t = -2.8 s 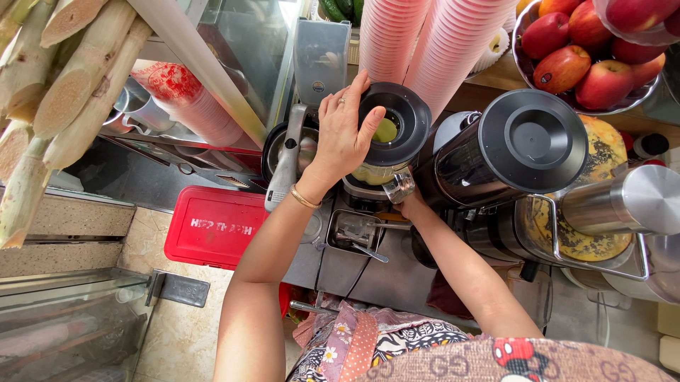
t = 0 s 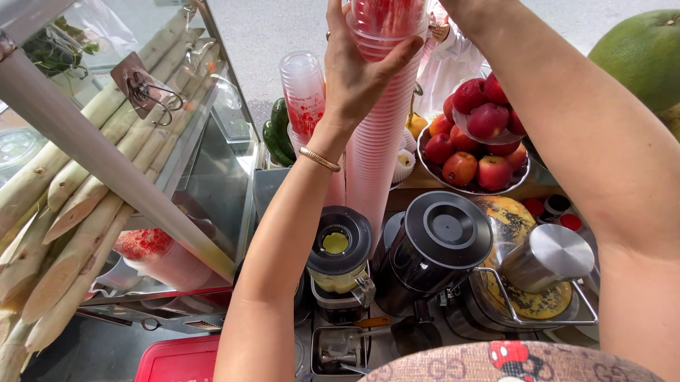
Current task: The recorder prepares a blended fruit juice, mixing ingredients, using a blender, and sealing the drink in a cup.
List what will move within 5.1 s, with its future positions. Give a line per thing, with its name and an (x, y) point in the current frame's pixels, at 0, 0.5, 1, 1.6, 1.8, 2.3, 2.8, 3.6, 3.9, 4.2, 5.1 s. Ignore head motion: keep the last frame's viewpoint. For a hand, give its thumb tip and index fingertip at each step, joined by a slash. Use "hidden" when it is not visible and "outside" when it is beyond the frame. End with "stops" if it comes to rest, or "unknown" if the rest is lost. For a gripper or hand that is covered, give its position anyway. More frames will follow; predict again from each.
clear plastic cup: hidden hidden hidden (565, 130) (521, 225) outside outside stops
clear blender jar with handle: (339, 276) (339, 276) (339, 276) (339, 276) (339, 276) (339, 276) (339, 276) (337, 269) (348, 333) outside outside
round black blender lid: (336, 240) (336, 240) (336, 240) (336, 240) (336, 240) (336, 240) (336, 240) (334, 233) (342, 298) outside outside
left hand: (417, 42)/outside (427, 43)/outside (405, 53)/outside (427, 228)/(385, 165) (457, 325)/(414, 222) outside/(385, 379) outside/(373, 375) (354, 280)/(310, 243) (366, 350)/(327, 321) outside outside

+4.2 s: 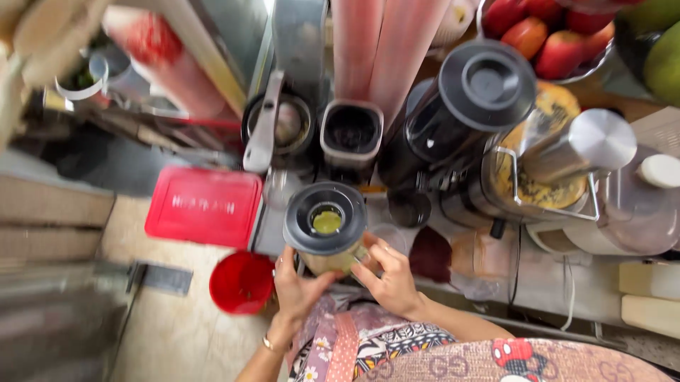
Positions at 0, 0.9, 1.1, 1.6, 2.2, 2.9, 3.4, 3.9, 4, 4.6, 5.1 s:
clear blender jar with handle: (331, 253) (315, 288) (312, 282) (307, 276) (310, 275) (310, 270) (304, 256) (303, 258) (302, 260) (311, 241) (341, 251)
round black blender lid: (325, 219) (315, 273) (308, 271) (305, 270) (306, 271) (426, 284) (424, 266) stops
long metal spoon: (363, 198) (363, 198) (363, 198) (363, 198) (363, 198) (363, 198) (363, 198) (363, 204) (363, 206) (363, 214) (455, 266)
left hand: (337, 273)/(298, 237) (348, 322)/(337, 304) (332, 314)/(324, 302) (312, 306)/(308, 296) (306, 306)/(302, 299) (309, 305)/(305, 307) (302, 289)/(295, 298) (300, 286)/(299, 289) (301, 280)/(300, 279) (301, 272)/(300, 277) (320, 273)/(296, 279)
right hand: (355, 269)/(364, 263) (350, 320)/(347, 300) (343, 292)/(323, 278) (334, 294)/(327, 286) (328, 301)/(323, 291) (439, 317)/(431, 302) (428, 285)/(423, 285) (363, 199)/(361, 194) (365, 200)/(363, 194) (375, 201)/(373, 198) (495, 280)/(486, 271)

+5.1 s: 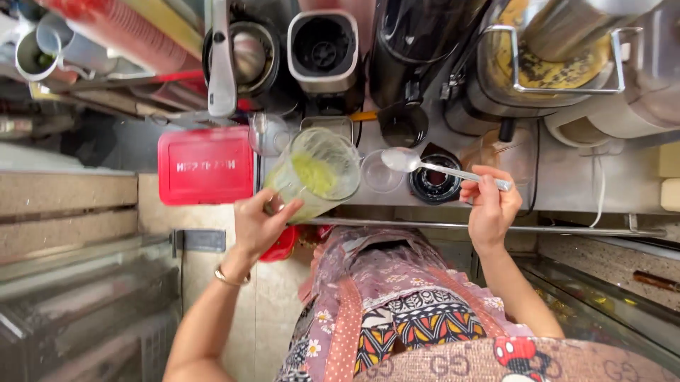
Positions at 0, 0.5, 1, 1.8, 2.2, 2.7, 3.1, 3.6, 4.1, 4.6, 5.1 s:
clear blender jar with handle: (312, 174) (338, 182) (346, 182) (366, 179) (371, 174) (373, 175) (368, 179) (370, 176) (363, 178) (359, 181) (356, 184)
long metal spoon: (444, 170) (424, 184) (422, 190) (419, 207) (414, 206) (413, 203) (399, 202) (412, 202) (403, 200) (418, 186) (410, 191)
left hand: (298, 199)/(276, 209) (364, 190)/(330, 182) (375, 193)/(342, 181) (401, 186)/(365, 165) (407, 184)/(373, 160) (408, 185)/(374, 159) (410, 185)/(379, 163) (411, 183)/(379, 161) (406, 184)/(373, 163) (393, 191)/(365, 165) (374, 195)/(352, 167)
right hand: (485, 176)/(476, 168) (458, 197)/(449, 189) (464, 198)/(449, 195) (452, 208)/(436, 202) (448, 208)/(432, 202) (444, 208)/(430, 201) (421, 201)/(410, 195) (444, 204)/(434, 197) (428, 198)/(419, 192) (450, 195)/(440, 189) (442, 202)/(433, 195)

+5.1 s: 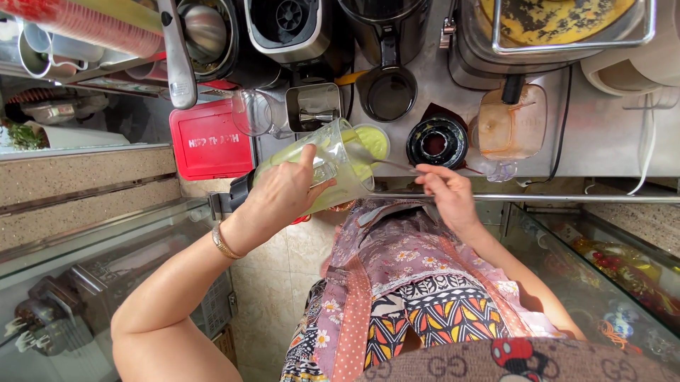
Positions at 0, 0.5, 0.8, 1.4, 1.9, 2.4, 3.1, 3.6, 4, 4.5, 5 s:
clear blender jar with handle: (312, 172) (312, 179) (312, 178) (311, 180) (295, 178) (302, 180) (311, 169) (309, 170) (302, 180) (304, 179) (310, 171)
long metal spoon: (395, 164) (360, 162) (402, 157) (411, 152) (405, 150) (314, 178) (383, 175) (411, 159) (333, 180) (341, 178) (348, 176)
left hand: (332, 184)/(308, 154) (325, 193)/(304, 159) (329, 189)/(305, 157) (329, 188)/(303, 163) (296, 197)/(271, 196) (295, 215)/(271, 212) (329, 185)/(304, 179) (314, 189)/(290, 180) (287, 214)/(262, 205) (295, 217)/(264, 211) (313, 197)/(286, 188)
right hand: (429, 177)/(420, 168) (387, 166)/(378, 162) (445, 166)/(435, 159) (441, 156)/(433, 149) (449, 156)/(442, 148) (334, 183)/(326, 177) (421, 181)/(411, 174) (449, 174)/(440, 166) (351, 200)/(346, 181) (322, 176)/(319, 170) (377, 180)/(367, 173)

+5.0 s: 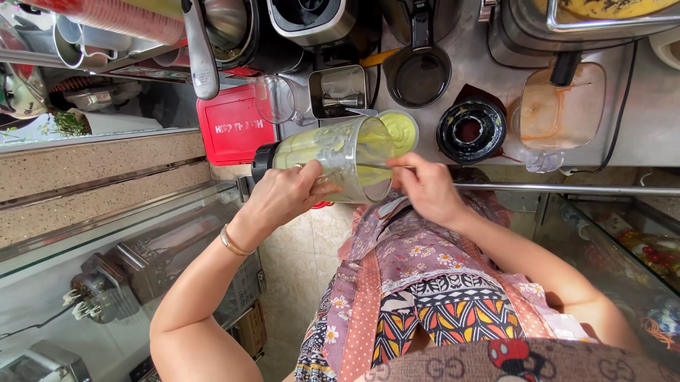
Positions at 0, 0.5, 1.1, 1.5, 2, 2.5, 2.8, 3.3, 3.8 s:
clear blender jar with handle: (331, 160) (341, 161) (338, 163) (328, 168) (303, 172) outside outside outside outside
round black blender lid: (470, 131) (470, 131) (470, 131) (470, 131) (470, 131) (470, 131) (473, 139) outside hidden
long metal spoon: (372, 166) (382, 161) (405, 172) (406, 171) (318, 173) outside outside hidden hidden
left hand: (335, 189)/(307, 179) (361, 178)/(331, 169) (354, 180)/(324, 172) (322, 196)/(293, 193) (263, 222)/(242, 213) outside/(193, 23) outside/(211, 17) (227, 26)/(204, 19) (337, 160)/(307, 124)
right hand: (402, 170)/(392, 163) (411, 167)/(402, 162) (438, 175)/(430, 170) (450, 176)/(443, 167) (477, 167)/(481, 152) (486, 151)/(492, 145) (493, 171)/(498, 162) outside unknown

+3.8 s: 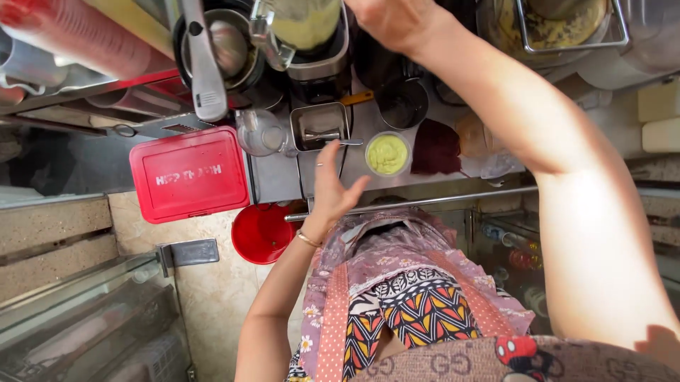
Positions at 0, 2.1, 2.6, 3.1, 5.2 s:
clear plastic cup: (387, 154) outside outside outside hidden
left hand: (359, 177)/(331, 144) outside outside outside outside

